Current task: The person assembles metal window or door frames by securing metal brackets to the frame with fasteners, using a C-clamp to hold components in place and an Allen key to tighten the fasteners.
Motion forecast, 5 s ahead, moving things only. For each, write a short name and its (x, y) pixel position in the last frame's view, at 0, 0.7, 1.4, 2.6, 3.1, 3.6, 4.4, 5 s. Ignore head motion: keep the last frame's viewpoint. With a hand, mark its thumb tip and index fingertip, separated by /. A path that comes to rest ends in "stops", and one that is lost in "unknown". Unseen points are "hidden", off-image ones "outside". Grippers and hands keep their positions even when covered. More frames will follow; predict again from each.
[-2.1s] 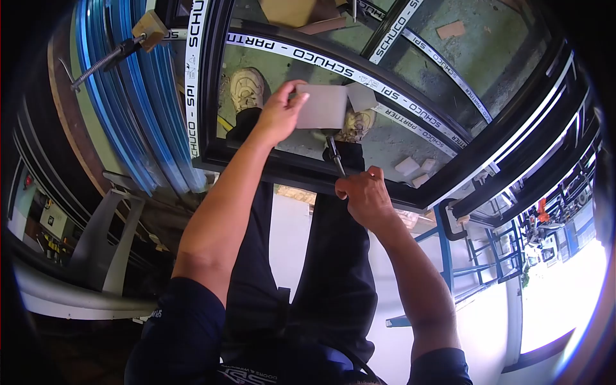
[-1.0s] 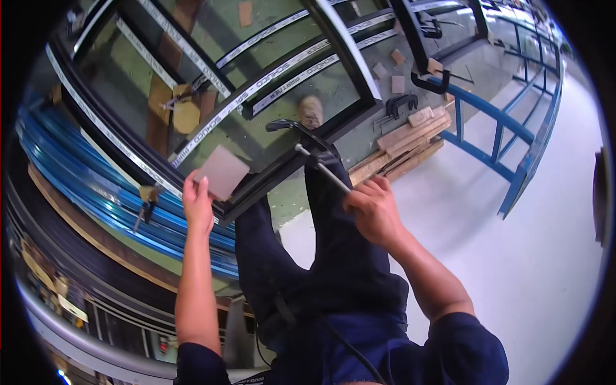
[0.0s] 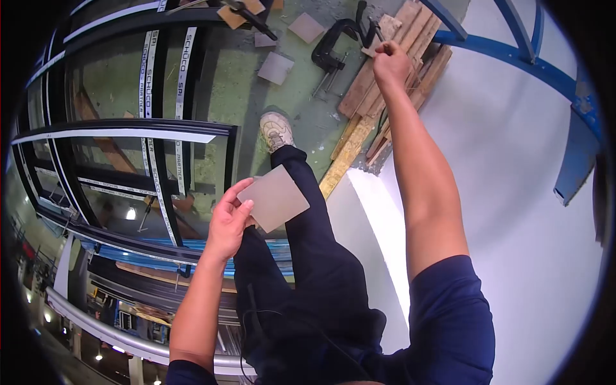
black C-clamp: (365, 27) (351, 40) (339, 40) hidden hidden hidden hidden hidden
grey square pad: (274, 198) (312, 128) (278, 21) stops
left hand: (251, 201)/(251, 181) (269, 151)/(266, 139) (303, 148)/(289, 135) (189, 272)/(198, 264) (180, 264)/(187, 254) (180, 261)/(185, 256) (181, 260)/(190, 255) (181, 260)/(190, 254)
right hand: (381, 53)/(377, 48) (358, 79)/(364, 75) (290, 231)/(284, 215) (175, 298)/(170, 288) (178, 290)/(179, 286) (177, 290)/(175, 287) (179, 291)/(179, 289) (180, 286)/(181, 283)

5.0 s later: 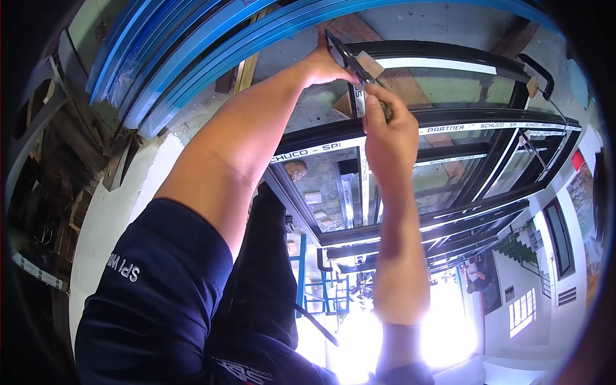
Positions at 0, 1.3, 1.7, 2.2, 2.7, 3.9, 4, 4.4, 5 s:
black C-clamp: (346, 58) (319, 41) (342, 71) (396, 204) (388, 261) (286, 258) (287, 254) (283, 238) (301, 259)
brown and grey square pads: (368, 66) (315, 68) (305, 77) (315, 71) (319, 86) (326, 291) (325, 291) (312, 271) (312, 260)
left hand: (356, 79)/(330, 38) (320, 60)/(319, 54) (299, 79)/(302, 70) (309, 90)/(313, 84) (305, 92)/(309, 84) (321, 286)/(339, 274) (322, 285)/(339, 275) (309, 261)/(317, 251) (311, 261)/(316, 251)
right hand: (375, 101)/(368, 93) (340, 87)/(327, 78) (359, 162)/(357, 147) (425, 329)/(428, 326) (396, 327)/(394, 327) (280, 271)/(279, 266) (277, 266)/(277, 261) (266, 236)/(268, 232) (288, 260)/(287, 254)

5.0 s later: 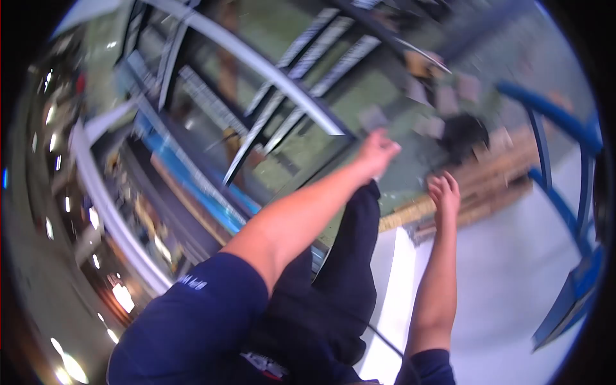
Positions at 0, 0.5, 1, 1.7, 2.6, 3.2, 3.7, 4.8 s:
left hand: (397, 146)/(383, 131) (289, 270)/(288, 250) (260, 265)/(255, 253) (234, 280)/(239, 279) (180, 283)/(182, 277) (181, 271)/(181, 265) (180, 269)/(182, 263) (144, 233)/(145, 226)
right hand: (442, 178)/(444, 173) (361, 247)/(366, 235) (297, 243)/(309, 226) (284, 258)/(296, 248) (278, 270)/(286, 261) (306, 292)/(315, 283) (226, 267)/(235, 257) (223, 265)/(232, 259)

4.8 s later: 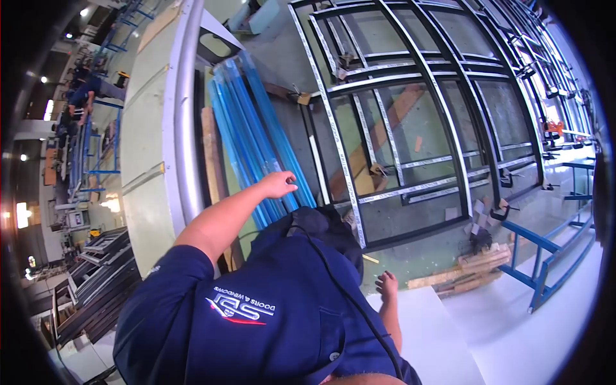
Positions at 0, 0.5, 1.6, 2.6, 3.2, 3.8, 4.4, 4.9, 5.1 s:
black C-clamp: (295, 95) (295, 95) (295, 95) (295, 95) (295, 95) (292, 98) (296, 99) (289, 86) (287, 80)
brown and grey square pads: (304, 99) (304, 99) (304, 99) (304, 99) (304, 99) (304, 99) (304, 99) (294, 103) (282, 103)
left hand: (296, 189)/(293, 181) (277, 214)/(274, 206) (239, 86)/(237, 89) (242, 92)/(241, 94) (279, 109)/(275, 112) (305, 105)/(306, 108) (307, 111)/(303, 112) (295, 105)/(294, 108) (283, 104)/(285, 107)
right hand: (383, 273)/(385, 270) (411, 238)/(413, 235) (334, 115)/(342, 119) (323, 131)/(329, 132) (304, 99)/(310, 97) (293, 88)/(296, 87) (297, 96)/(299, 97) (294, 94)/(295, 95) (290, 88)/(292, 89)

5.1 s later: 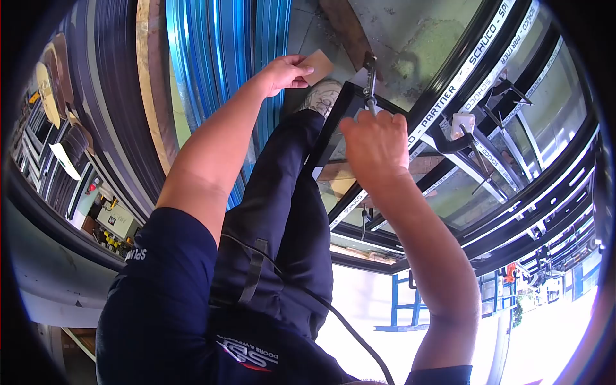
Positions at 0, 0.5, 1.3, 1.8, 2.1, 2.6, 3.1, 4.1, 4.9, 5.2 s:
black C-clamp: (371, 82) (385, 50) (434, 123) (442, 308) (389, 367) (355, 350) (437, 356) hidden hidden hidden
brown and grey square pads: (315, 66) (358, 65) (356, 62) (298, 66) (243, 151) (115, 185) hidden hidden hidden hidden
left hand: (316, 67)/(315, 63) (358, 66)/(356, 64) (357, 67)/(354, 54) (300, 74)/(286, 47) (222, 204)/(193, 163) (93, 373)/(56, 328) unknown
right hand: (356, 134)/(356, 136) (381, 106)/(372, 103) (402, 283)/(411, 277) (395, 339)/(389, 341) (385, 356)/(382, 356) (363, 340)/(361, 338) outside unknown

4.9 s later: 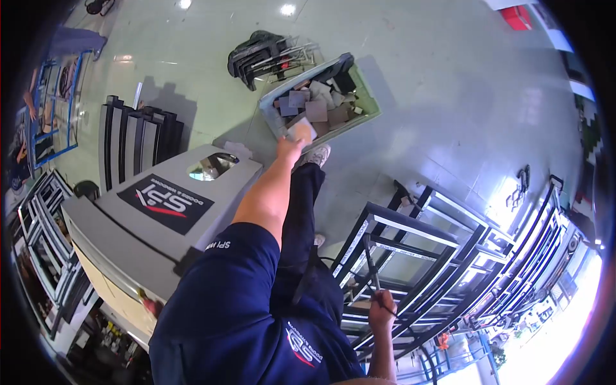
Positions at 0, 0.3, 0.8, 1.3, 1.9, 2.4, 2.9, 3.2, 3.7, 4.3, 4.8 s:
black C-clamp: (371, 260) (356, 153) (296, 79) (262, 48) (299, 47) hidden hidden hidden hidden hidden hidden
brown and grey square pads: (302, 131) (305, 117) (305, 117) (305, 117) (305, 117) hidden hidden hidden hidden hidden hidden
left hand: (300, 138)/(283, 135) (338, 150)/(332, 161) (299, 88)/(301, 94) (254, 51)/(259, 51) (303, 110)/(301, 111) (326, 229)/(314, 211) (347, 283)/(347, 274) (340, 308)/(343, 300) (320, 315)/(332, 314) (320, 308)/(334, 309) (322, 309)/(331, 308)
right hand: (377, 299)/(376, 297) (357, 230)/(353, 227) (349, 138)/(337, 132) (368, 165)/(361, 154) (345, 248)/(344, 242) (337, 289)/(335, 282) (315, 323)/(313, 319) (304, 330)/(302, 326) (327, 326)/(325, 325) stops

